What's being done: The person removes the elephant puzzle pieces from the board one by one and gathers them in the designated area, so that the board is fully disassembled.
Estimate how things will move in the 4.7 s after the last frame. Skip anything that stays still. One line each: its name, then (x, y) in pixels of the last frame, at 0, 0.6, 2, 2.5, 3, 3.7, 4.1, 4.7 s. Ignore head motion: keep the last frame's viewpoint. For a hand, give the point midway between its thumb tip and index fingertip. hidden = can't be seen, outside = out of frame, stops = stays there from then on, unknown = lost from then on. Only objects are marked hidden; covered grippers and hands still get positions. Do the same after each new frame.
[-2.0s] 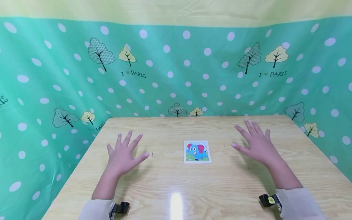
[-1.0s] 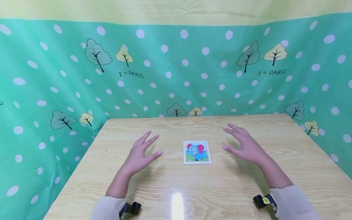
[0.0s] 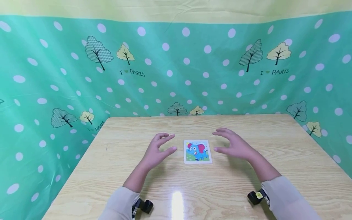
white and pink corner puzzle piece: (203, 145) (203, 145) (203, 145) (203, 145) (204, 145) (206, 142) (209, 140) (214, 135)
left hand: (173, 142) (183, 147) (198, 151) stops
right hand: (212, 142) (207, 143) (204, 147) (204, 148) (205, 148) (208, 141) (211, 139) (216, 134)

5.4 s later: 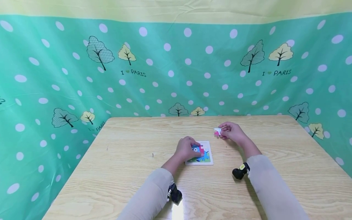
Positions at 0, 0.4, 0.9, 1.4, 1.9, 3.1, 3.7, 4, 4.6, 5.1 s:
right hand: (219, 131) (218, 131) (219, 131) (218, 131) (217, 131) (213, 137) (211, 145) (208, 150) (206, 153) (206, 153)

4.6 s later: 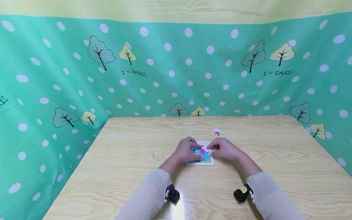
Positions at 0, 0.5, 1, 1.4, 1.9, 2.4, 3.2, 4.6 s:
pink and blue edge puzzle piece: (206, 153) (206, 153) (206, 150) (206, 150) (208, 149) (212, 148) (220, 144) (232, 130)
right hand: (207, 153) (207, 153) (208, 150) (208, 149) (210, 148) (215, 147) (223, 143) (233, 131)

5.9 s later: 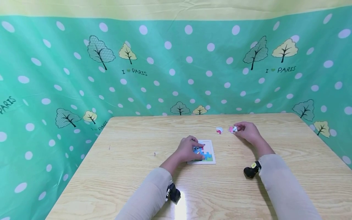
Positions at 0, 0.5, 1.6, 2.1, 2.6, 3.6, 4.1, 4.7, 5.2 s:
right hand: (234, 130) (233, 130) (234, 127) (233, 130) (230, 134) (223, 141) (217, 146) (210, 154) (207, 157)

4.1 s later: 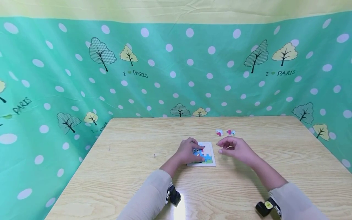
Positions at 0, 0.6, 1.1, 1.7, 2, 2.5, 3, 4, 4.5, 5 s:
blue and green corner puzzle piece: (208, 160) (208, 160) (208, 160) (208, 160) (208, 160) (210, 158) (214, 156) (229, 144) (239, 140) (245, 137)
right hand: (217, 149) (210, 156) (207, 159) (207, 160) (207, 160) (210, 156) (214, 152) (230, 142) (241, 138) (247, 135)

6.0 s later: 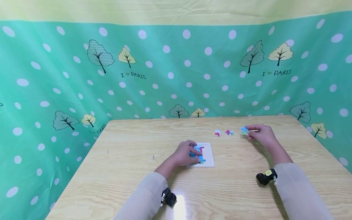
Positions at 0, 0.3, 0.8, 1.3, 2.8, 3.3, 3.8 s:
right hand: (247, 131) (247, 131) (245, 132) (245, 133) (239, 127) (233, 128) (226, 130)

